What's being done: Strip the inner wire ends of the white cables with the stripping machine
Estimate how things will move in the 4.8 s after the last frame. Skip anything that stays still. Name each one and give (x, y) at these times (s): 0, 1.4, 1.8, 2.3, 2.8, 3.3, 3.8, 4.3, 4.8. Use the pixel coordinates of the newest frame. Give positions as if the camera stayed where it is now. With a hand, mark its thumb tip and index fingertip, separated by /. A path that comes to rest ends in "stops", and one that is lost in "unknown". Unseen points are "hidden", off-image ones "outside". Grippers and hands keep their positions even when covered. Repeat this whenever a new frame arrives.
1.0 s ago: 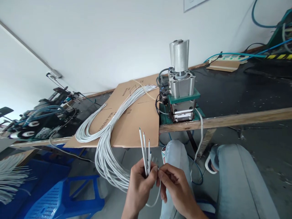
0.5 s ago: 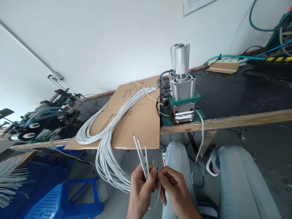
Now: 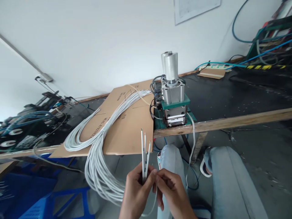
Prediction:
bunch of white cables: (145, 165) hidden hidden hidden (143, 155) (150, 157) (155, 156) (147, 161) (148, 162)
white cable: (156, 198) (165, 144) (166, 143) (165, 144) (165, 171) (159, 178) hidden hidden hidden
right hand: (155, 175)/(153, 188) (180, 129)/(174, 122) (180, 129)/(174, 121) (179, 129)/(174, 124) (174, 156)/(167, 152) (165, 172)/(159, 172) (159, 152)/(157, 158) (159, 171)/(158, 186) (157, 171)/(159, 182)

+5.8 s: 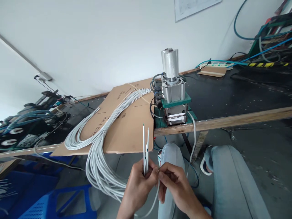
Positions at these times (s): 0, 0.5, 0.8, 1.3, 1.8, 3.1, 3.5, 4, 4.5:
bunch of white cables: (146, 161) (139, 164) (139, 165) (143, 165) (144, 165) (150, 160) (147, 154) (135, 124) (137, 122)
white cable: (156, 198) (151, 197) (151, 196) (154, 193) (155, 192) (161, 193) (157, 184) (165, 148) (165, 144)
left hand: (160, 168)/(155, 175) (154, 165)/(151, 176) (152, 164)/(152, 177) (154, 164)/(154, 174) (154, 164)/(155, 171) (160, 161)/(159, 173) (156, 154)/(156, 156) (150, 122)/(154, 127) (151, 120)/(155, 126)
right hand: (158, 171)/(157, 181) (154, 173)/(152, 182) (154, 172)/(153, 180) (155, 169)/(154, 179) (155, 170)/(155, 179) (160, 169)/(159, 178) (169, 172)/(159, 168) (179, 134)/(175, 126) (177, 128)/(174, 121)

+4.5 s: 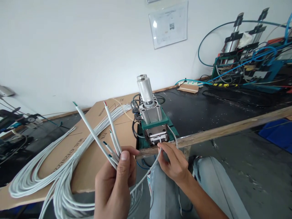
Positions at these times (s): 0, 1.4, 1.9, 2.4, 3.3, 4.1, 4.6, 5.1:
bunch of white cables: (113, 153) (113, 157) (116, 156) (120, 173) (124, 196) (126, 206) (133, 205) (121, 211)
white cable: (148, 172) (148, 168) (148, 170) (146, 213) (139, 212) hidden hidden hidden
left hand: (128, 150)/(135, 154) (128, 156)/(134, 157) (128, 161)/(132, 161) unknown
right hand: (161, 150)/(156, 143) (161, 146)/(157, 142) (161, 148)/(157, 144) (154, 193)/(147, 190) (143, 191)/(139, 201) (137, 218)/outside outside outside

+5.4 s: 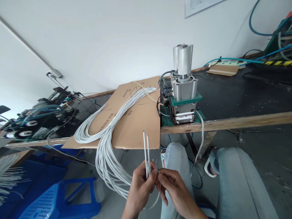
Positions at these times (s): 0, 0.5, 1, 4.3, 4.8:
white cable: (158, 197) (158, 196) (159, 195) (172, 138) (175, 148)
right hand: (157, 174)/(156, 189) (158, 173)/(157, 188) (158, 172)/(158, 188) (188, 127)/(181, 123) (185, 135)/(180, 130)

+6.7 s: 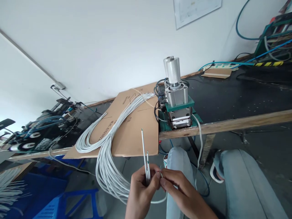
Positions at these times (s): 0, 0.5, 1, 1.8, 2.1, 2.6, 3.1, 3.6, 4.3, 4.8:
bunch of white cables: (147, 168) (150, 170) (150, 171) (146, 175) (147, 174) (147, 175) (147, 175) (152, 173) (153, 166) (141, 153)
white cable: (164, 198) (163, 202) (164, 201) (161, 199) (161, 199) (163, 200) (162, 200) (167, 201) (165, 194) (175, 165)
left hand: (161, 170)/(161, 178) (161, 178)/(161, 183) (161, 171)/(161, 181) (157, 171)/(160, 181) (160, 171)/(160, 181) (161, 172)/(159, 184) (157, 171)/(157, 183) (164, 182)/(160, 185) (164, 164)/(161, 177) (149, 152)/(152, 156)
right hand: (161, 177)/(159, 192) (163, 179)/(166, 189) (162, 176)/(165, 188) (160, 178)/(159, 189) (160, 177)/(160, 188) (161, 179)/(162, 189) (161, 177)/(161, 188) (165, 183)/(165, 193) (170, 180)/(165, 176) (187, 145)/(180, 140)

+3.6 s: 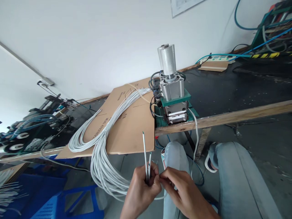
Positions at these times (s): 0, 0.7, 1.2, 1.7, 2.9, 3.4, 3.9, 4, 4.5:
bunch of white cables: (148, 169) (149, 162) (136, 150) (139, 149) hidden hidden (146, 162) (149, 161) (153, 161)
white cable: (163, 196) (161, 189) (171, 161) (170, 147) (168, 146) (169, 152) (165, 173) (159, 168) hidden
left hand: (160, 177)/(156, 180) (160, 160)/(158, 173) (144, 149)/(148, 152) (147, 149)/(149, 151) unknown
right hand: (161, 178)/(162, 188) (166, 175)/(161, 172) (182, 140)/(176, 135) (180, 128)/(175, 121) (182, 126)/(175, 120) (179, 132)/(173, 127) (173, 156)/(166, 151) (165, 162)/(159, 158) (162, 166)/(159, 167)

